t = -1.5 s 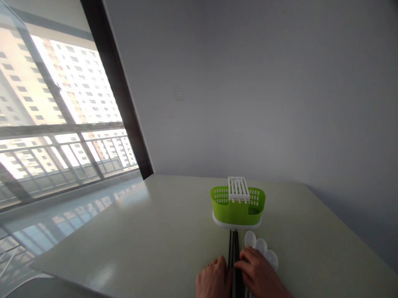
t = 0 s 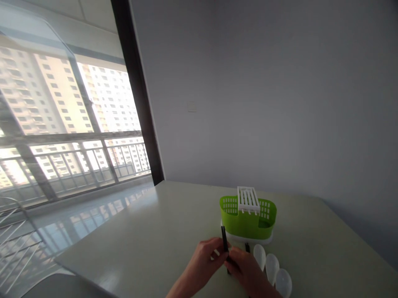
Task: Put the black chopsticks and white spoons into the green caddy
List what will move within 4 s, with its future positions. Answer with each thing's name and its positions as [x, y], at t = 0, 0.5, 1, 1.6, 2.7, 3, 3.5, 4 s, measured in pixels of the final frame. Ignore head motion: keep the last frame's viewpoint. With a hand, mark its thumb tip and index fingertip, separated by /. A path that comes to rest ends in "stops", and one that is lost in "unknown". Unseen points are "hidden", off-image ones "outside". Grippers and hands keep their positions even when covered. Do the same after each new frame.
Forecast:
pair of black chopsticks: [226, 249] [217, 187] [235, 200] stops
pair of black chopsticks: [247, 249] [247, 249] [247, 249] [247, 249] [242, 278] [236, 275] [229, 269] [229, 247]
left hand: [228, 253]/[231, 253] [219, 189]/[220, 187] [232, 200]/[236, 199] [227, 222]/[228, 222] [238, 273]/[238, 267] [234, 270]/[236, 271] [227, 268]/[229, 266] [229, 249]/[232, 250]
right hand: [226, 262]/[227, 266] [241, 254]/[237, 246] [242, 256]/[235, 251] [263, 236]/[260, 230] [258, 237]/[255, 230] [253, 239]/[250, 233] [254, 240]/[250, 235] [230, 261]/[229, 261]

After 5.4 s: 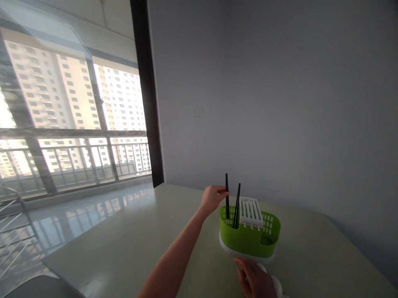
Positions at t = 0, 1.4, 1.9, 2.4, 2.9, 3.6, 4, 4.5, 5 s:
pair of black chopsticks: [227, 198] [236, 210] stops
pair of black chopsticks: hidden [232, 292] [208, 272] [231, 262] [223, 222] [231, 207] [233, 209] stops
white plastic spoon: [262, 268] [262, 268] [262, 268] [262, 268] [262, 268] [262, 268] [262, 268] [262, 268] [249, 276]
left hand: [228, 193]/[227, 192] [229, 293]/[230, 288] [210, 267]/[215, 267] [229, 266]/[232, 265] [222, 223]/[224, 223] [230, 204]/[229, 204] [231, 203]/[229, 199] [245, 262]/[244, 262] [245, 252]/[244, 254]
right hand: [241, 272]/[235, 262] [260, 259]/[257, 251] [238, 273]/[234, 264] [228, 282]/[228, 286] [237, 276]/[231, 265] [235, 278]/[228, 276] [235, 279]/[227, 272] [270, 259]/[266, 252] [255, 279]/[254, 267]

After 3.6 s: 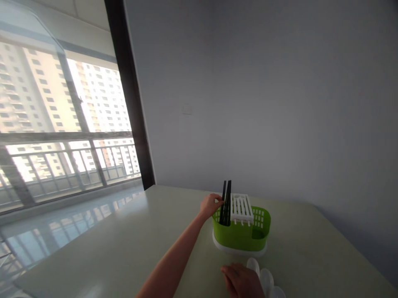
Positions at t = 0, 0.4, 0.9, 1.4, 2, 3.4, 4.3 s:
white plastic spoon: [253, 267] [253, 267] [253, 267] [238, 276] [218, 228] [220, 207] [220, 207]
white plastic spoon: [266, 281] [266, 281] [266, 281] [266, 281] [266, 281] [266, 281] [238, 278]
left hand: [223, 202]/[222, 201] [223, 201]/[222, 197] [238, 258]/[238, 258] [238, 248]/[237, 250] [214, 214]/[213, 213] [252, 264]/[251, 261] [228, 261]/[230, 266]
right hand: [229, 275]/[222, 273] [229, 276]/[221, 270] [261, 252]/[258, 246] [248, 274]/[248, 261] [238, 282]/[238, 263] unknown

